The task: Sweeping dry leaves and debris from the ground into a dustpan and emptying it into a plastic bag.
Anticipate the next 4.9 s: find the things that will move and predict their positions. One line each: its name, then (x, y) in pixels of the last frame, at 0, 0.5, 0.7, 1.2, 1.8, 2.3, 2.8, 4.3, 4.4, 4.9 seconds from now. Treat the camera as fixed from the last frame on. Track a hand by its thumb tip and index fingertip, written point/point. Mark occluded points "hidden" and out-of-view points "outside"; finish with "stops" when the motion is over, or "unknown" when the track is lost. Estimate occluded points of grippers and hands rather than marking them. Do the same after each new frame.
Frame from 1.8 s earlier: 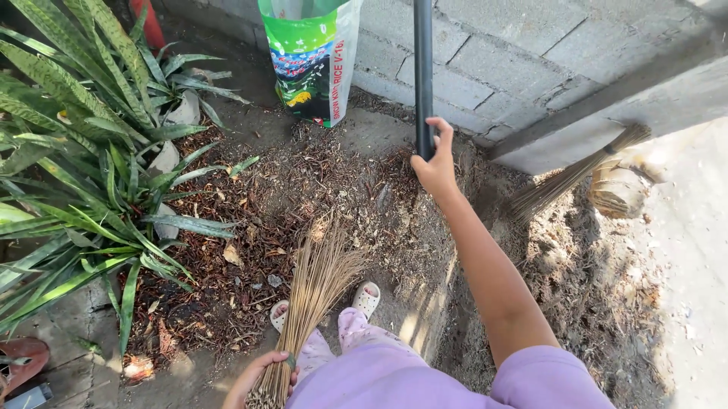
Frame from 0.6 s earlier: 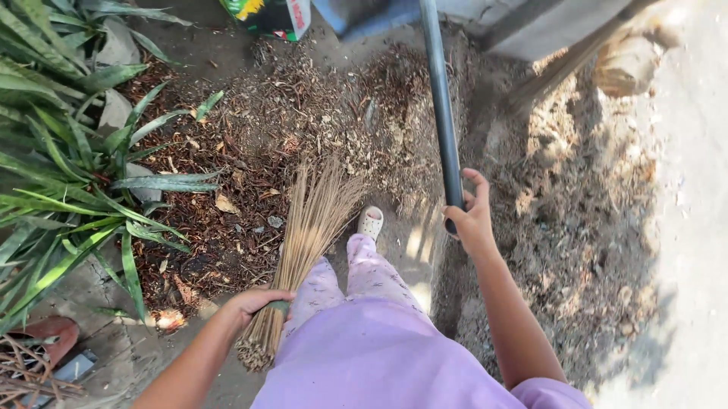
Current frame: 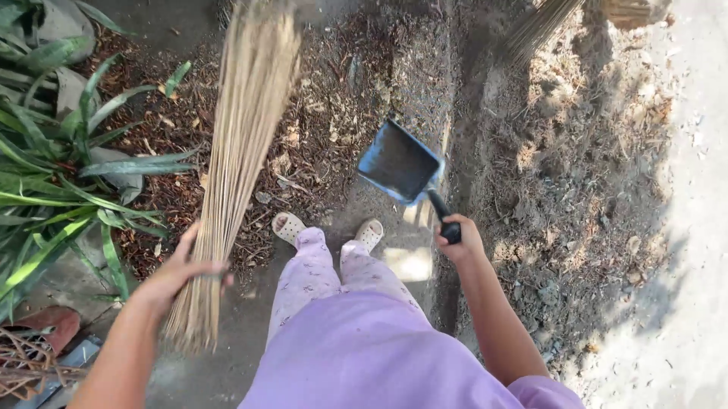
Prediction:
straw stick broom: (233, 176) (311, 198) (314, 242) (299, 153) (315, 258) (335, 195) (315, 246) (346, 266) (342, 254) (353, 251)
blue dustpan with long black handle: (409, 170) (379, 196) (388, 200) (393, 201) (403, 201) (392, 204) (396, 204) (417, 211) stops
left hand: (245, 267)/(214, 221) (297, 288)/(289, 242) (270, 338)/(277, 282) (288, 241)/(268, 188) (260, 343)/(271, 278) (310, 278)/(305, 236) (275, 339)/(273, 270) (305, 363)/(305, 296) (305, 353)/(301, 282) (314, 345)/(316, 291)
right hand: (443, 220)/(440, 217) (418, 198)/(419, 201) (427, 195)/(425, 197) (417, 211)/(419, 211) (405, 209)/(405, 210) (406, 211)/(407, 213) (405, 215)/(407, 217) (407, 220)/(409, 224) stops

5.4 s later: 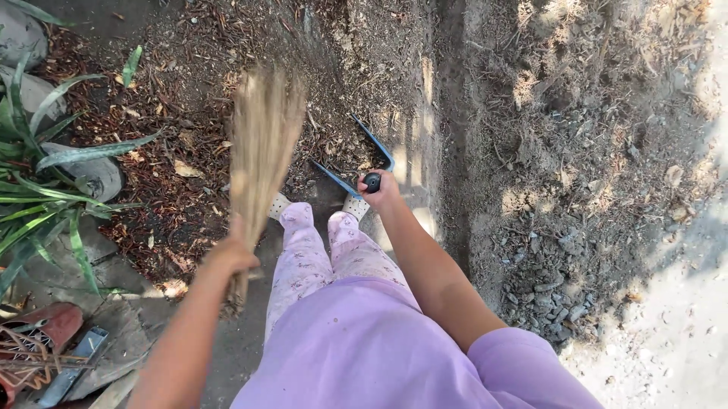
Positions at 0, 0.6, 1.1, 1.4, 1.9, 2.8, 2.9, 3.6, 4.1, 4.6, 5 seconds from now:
straw stick broom: (256, 176) (213, 181) (278, 242) (210, 202) (271, 252) (238, 251) (226, 240) (160, 200) (233, 180) (94, 43) (151, 78)
blue dustpan with long black handle: (356, 162) (353, 165) (368, 164) (351, 167) (368, 166) (353, 166) (343, 161) (303, 115) (327, 131) (306, 109) (303, 96)
left hand: (258, 276)/(241, 223) (208, 289)/(186, 227) (229, 346)/(236, 281) (214, 305)/(190, 243) (233, 358)/(233, 290) (200, 365)/(196, 288) (201, 355)/(185, 286) (187, 300)/(147, 275) (247, 250)/(238, 242) (117, 146)/(87, 98) (132, 165)/(131, 121)
right hand: (369, 172)/(373, 177) (364, 174)/(368, 177) (366, 178)/(367, 178) (367, 182)/(371, 183) (365, 189)/(368, 189) (393, 218)/(387, 209) (403, 235)/(392, 221) (402, 222)/(387, 203) (380, 181)/(378, 179) (356, 114)/(360, 119) (347, 103)/(350, 107)

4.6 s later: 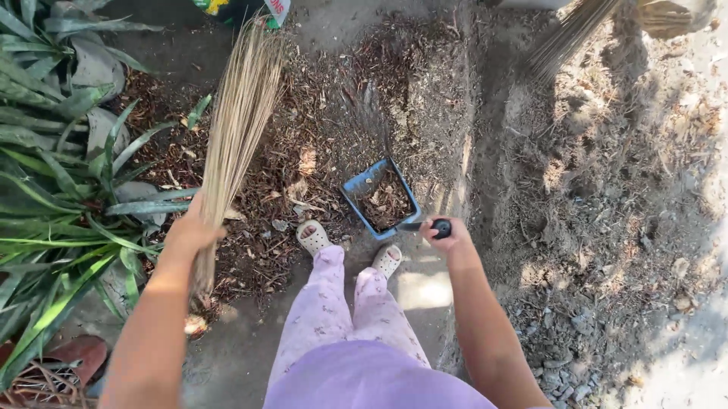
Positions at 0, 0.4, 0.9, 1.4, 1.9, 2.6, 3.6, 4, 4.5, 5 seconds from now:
straw stick broom: (229, 148) (266, 177) (219, 95) (207, 184) (290, 172) (291, 74) (297, 117) (281, 192) (325, 238) (334, 268)
blue dustpan with long black handle: (387, 207) (386, 195) (383, 189) (381, 192) (384, 191) (389, 190) (392, 188) (396, 192) (399, 202) (413, 219)
left hand: (231, 240)/(210, 191) (242, 259)/(239, 211) (223, 197)/(205, 165) (159, 279)/(157, 216) (271, 257)/(270, 223) (246, 146)/(262, 90) (269, 201)/(276, 154) (204, 284)/(228, 221) (309, 327)/(303, 280) (289, 387)/(286, 301)
right hand: (435, 221)/(435, 224) (427, 210)/(428, 212) (425, 204)/(428, 207) (412, 201)/(413, 203) (413, 203)/(416, 206) (418, 211)/(424, 210) (421, 212)/(423, 214) (419, 208)/(421, 211) (420, 213)/(425, 215) (427, 238)/(431, 233)

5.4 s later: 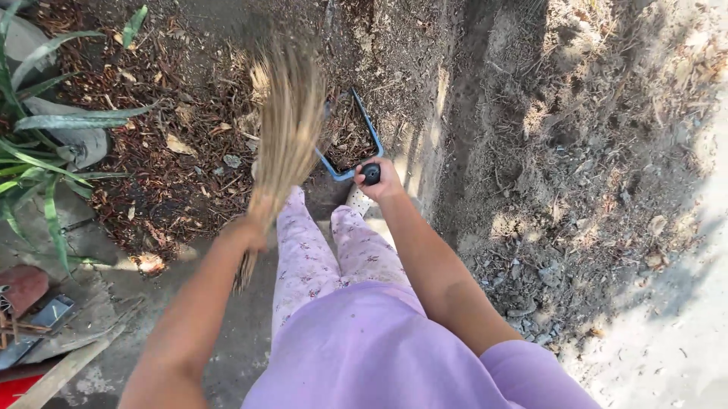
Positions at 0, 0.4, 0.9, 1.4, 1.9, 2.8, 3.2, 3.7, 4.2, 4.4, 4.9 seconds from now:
straw stick broom: (281, 153) (218, 197) (298, 228) (188, 180) (203, 240) (193, 233) (198, 170) (194, 233) (291, 188) (265, 234) (246, 145)
blue dustpan with long black handle: (350, 145) (349, 146) (365, 161) (339, 159) (337, 160) (340, 158) (336, 160) (340, 159) (355, 158) (361, 163) (347, 155)
left hand: (260, 253)/(259, 225) (181, 320)/(179, 237) (265, 332)/(267, 272) (223, 269)/(189, 215) (151, 361)/(157, 283) (151, 368)/(143, 282) (235, 249)/(219, 229) (169, 358)/(155, 284) (277, 287)/(271, 228) (211, 356)/(224, 282) (245, 253)/(236, 201)
right hand: (365, 165)/(372, 167) (365, 170)/(371, 172) (367, 178)/(374, 180) (368, 197)/(372, 198) (365, 188)/(367, 190) (371, 199)/(373, 195) (379, 192)/(381, 192) (371, 186)/(372, 187) stops

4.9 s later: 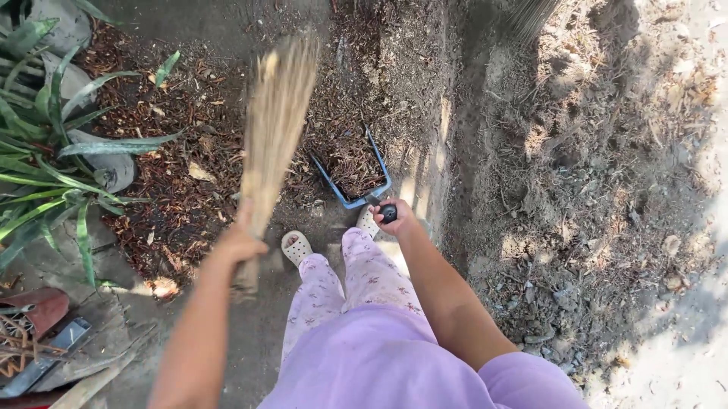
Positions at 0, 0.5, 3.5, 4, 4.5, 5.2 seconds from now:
straw stick broom: (267, 159) (248, 257) hidden hidden (104, 225) (104, 259)
blue dustpan with long black handle: (356, 174) (362, 185) hidden hidden hidden (259, 128)
left hand: (262, 258)/(255, 210) (183, 391)/(196, 306) unknown
right hand: (381, 207)/(382, 207) (380, 219)/(381, 209) outside outside outside (313, 180)/(326, 151)

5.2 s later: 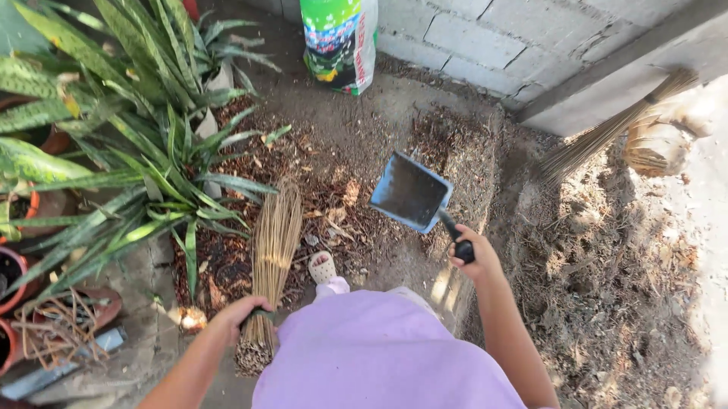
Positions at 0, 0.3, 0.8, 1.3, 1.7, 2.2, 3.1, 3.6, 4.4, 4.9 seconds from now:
straw stick broom: (271, 267) (295, 284) (337, 329) (362, 307) (333, 281) (359, 319) (403, 303) (417, 227) (387, 233) (386, 299)
blue dustpan with long black handle: (417, 200) (416, 249) (423, 257) (424, 258) (423, 257) (436, 263) (451, 290) (440, 282) (434, 283) (441, 293)
left hand: (272, 313)/(270, 315) (306, 340)/(277, 308) outside/(303, 363) (357, 376)/(348, 327) (313, 372)/(300, 307) (327, 408)/(332, 344) (360, 369)/(376, 323) (397, 289)/(390, 250) (341, 275)/(357, 227) (324, 349)/(351, 309)
right hand: (456, 244)/(458, 226) (446, 262)/(449, 258) (445, 261)/(450, 262) (445, 261)/(449, 262) (444, 260)/(449, 258) (456, 270)/(460, 267) (468, 296)/(470, 301) (452, 293)/(453, 296) (445, 297)/(446, 302) (447, 305)/(449, 308)

